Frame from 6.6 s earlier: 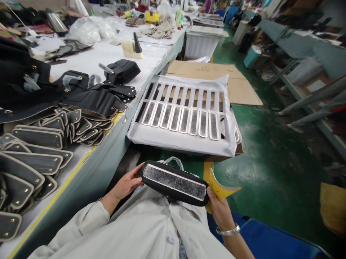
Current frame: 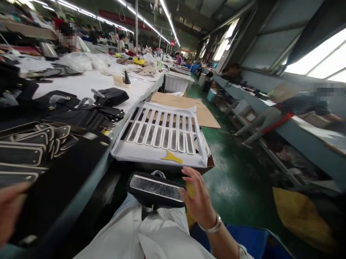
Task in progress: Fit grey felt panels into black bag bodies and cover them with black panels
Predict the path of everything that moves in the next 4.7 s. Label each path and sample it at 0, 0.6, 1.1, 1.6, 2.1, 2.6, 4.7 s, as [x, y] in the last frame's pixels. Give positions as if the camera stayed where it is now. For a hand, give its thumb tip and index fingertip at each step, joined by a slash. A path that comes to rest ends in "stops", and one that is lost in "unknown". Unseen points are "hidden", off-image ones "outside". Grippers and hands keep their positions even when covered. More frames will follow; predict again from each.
black bag body with grey felt insert: [157, 191] [157, 191] [157, 191] [159, 177] [157, 176] [156, 178] [161, 179]
black studded cover panel: hidden [151, 213] [158, 198] [161, 186] [158, 185] [157, 186] [163, 186]
right hand: [182, 188]/[185, 170] [182, 210]/[182, 212] [189, 193]/[184, 197] [184, 187]/[185, 194] [182, 185]/[184, 194] [180, 186]/[184, 193] [186, 192]/[190, 200]

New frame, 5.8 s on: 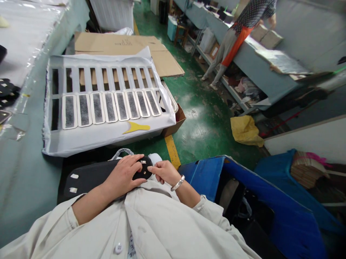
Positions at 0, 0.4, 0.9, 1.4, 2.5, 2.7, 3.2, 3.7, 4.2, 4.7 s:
black bag body with grey felt insert: [105, 165] [106, 162] [106, 159] [107, 158] [109, 160] [108, 158] [107, 156] [108, 158] [116, 158] [110, 160]
black studded cover panel: [106, 178] [108, 175] [107, 171] [107, 170] [108, 173] [108, 170] [108, 168] [112, 171] [115, 171] [110, 172]
left hand: [144, 178]/[139, 174] [143, 175]/[140, 172] [142, 174]/[141, 170] [144, 175]/[144, 166] [143, 174]/[148, 173] [141, 174]/[145, 161] [140, 174]/[143, 148] [123, 181]/[128, 150] [109, 187]/[114, 158] [106, 180]/[112, 157]
right hand: [147, 168]/[155, 173] [148, 166]/[152, 162] [148, 161]/[152, 162] [148, 158]/[151, 160] [154, 167]/[154, 164] [148, 162]/[149, 157] [147, 159]/[149, 159] [146, 159]/[147, 159] [127, 164]/[125, 155] [114, 166]/[124, 161]

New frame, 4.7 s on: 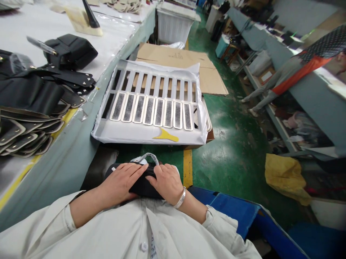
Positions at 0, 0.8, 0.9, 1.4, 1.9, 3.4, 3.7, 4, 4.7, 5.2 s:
black bag body with grey felt insert: [145, 169] [137, 166] [139, 166] [143, 167] [139, 195] [141, 165] [139, 165] [140, 165] [138, 166] [134, 165]
black studded cover panel: [142, 182] [137, 180] [139, 180] [137, 180] [164, 182] [136, 180] [136, 180] [136, 180] [139, 180] [136, 178]
left hand: [137, 189]/[148, 168] [117, 174]/[113, 178] [117, 173]/[113, 178] [113, 171]/[109, 177] [175, 177]/[168, 189] [110, 171]/[104, 182] [109, 173]/[106, 183] [113, 172]/[107, 182] [111, 168]/[107, 177] [108, 169]/[105, 176]
right hand: [147, 177]/[155, 175] [148, 173]/[155, 174] [148, 176]/[155, 171] [151, 198]/[153, 173] [156, 197]/[155, 176] [154, 198]/[158, 171] [151, 196]/[153, 172] [152, 195]/[153, 173] [146, 196]/[151, 171] [148, 192]/[151, 171]

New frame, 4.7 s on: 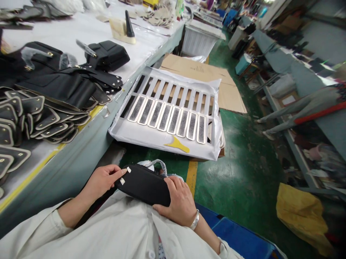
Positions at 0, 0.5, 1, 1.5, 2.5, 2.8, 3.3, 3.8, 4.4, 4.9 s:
black bag body with grey felt insert: [151, 173] [147, 172] [146, 170] [142, 173] [143, 172] [144, 171] [140, 178] stops
black studded cover panel: [150, 188] [148, 186] [147, 184] [144, 187] [145, 185] [145, 184] [138, 185] stops
left hand: [127, 170]/[120, 178] [124, 170]/[118, 177] [121, 171]/[116, 177] [120, 172]/[114, 176] [119, 174]/[114, 177] [120, 174]/[113, 176] [119, 175]/[115, 171] [111, 170]/[111, 178] [116, 176]/[110, 182] [115, 179]/[109, 180]
right hand: [156, 206]/[163, 181] [158, 203]/[163, 180] [158, 200]/[162, 179] [157, 200]/[162, 179] [157, 201]/[161, 179] [156, 203]/[162, 178] [122, 198]/[120, 173] [123, 196]/[118, 176] stops

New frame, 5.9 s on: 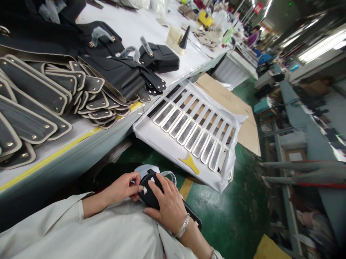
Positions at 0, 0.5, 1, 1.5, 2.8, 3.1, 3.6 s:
black bag body with grey felt insert: [168, 196] [170, 195] [168, 197] [168, 191] [172, 199] [173, 202] [178, 202]
black studded cover panel: [165, 201] [166, 200] [165, 202] [165, 203] [168, 209] [170, 212] [174, 214]
left hand: [147, 187]/[137, 185] [147, 180]/[153, 171] [151, 179]/[155, 173] [147, 182]/[156, 175] [152, 215]/[163, 223] [155, 217]/[163, 225] [163, 219]/[173, 207]
right hand: [145, 212]/[148, 182] [145, 213]/[150, 182] [157, 181]/[154, 175] [169, 190]/[167, 184] [168, 219]/[175, 193] [180, 230]/[184, 203] [189, 231]/[190, 207]

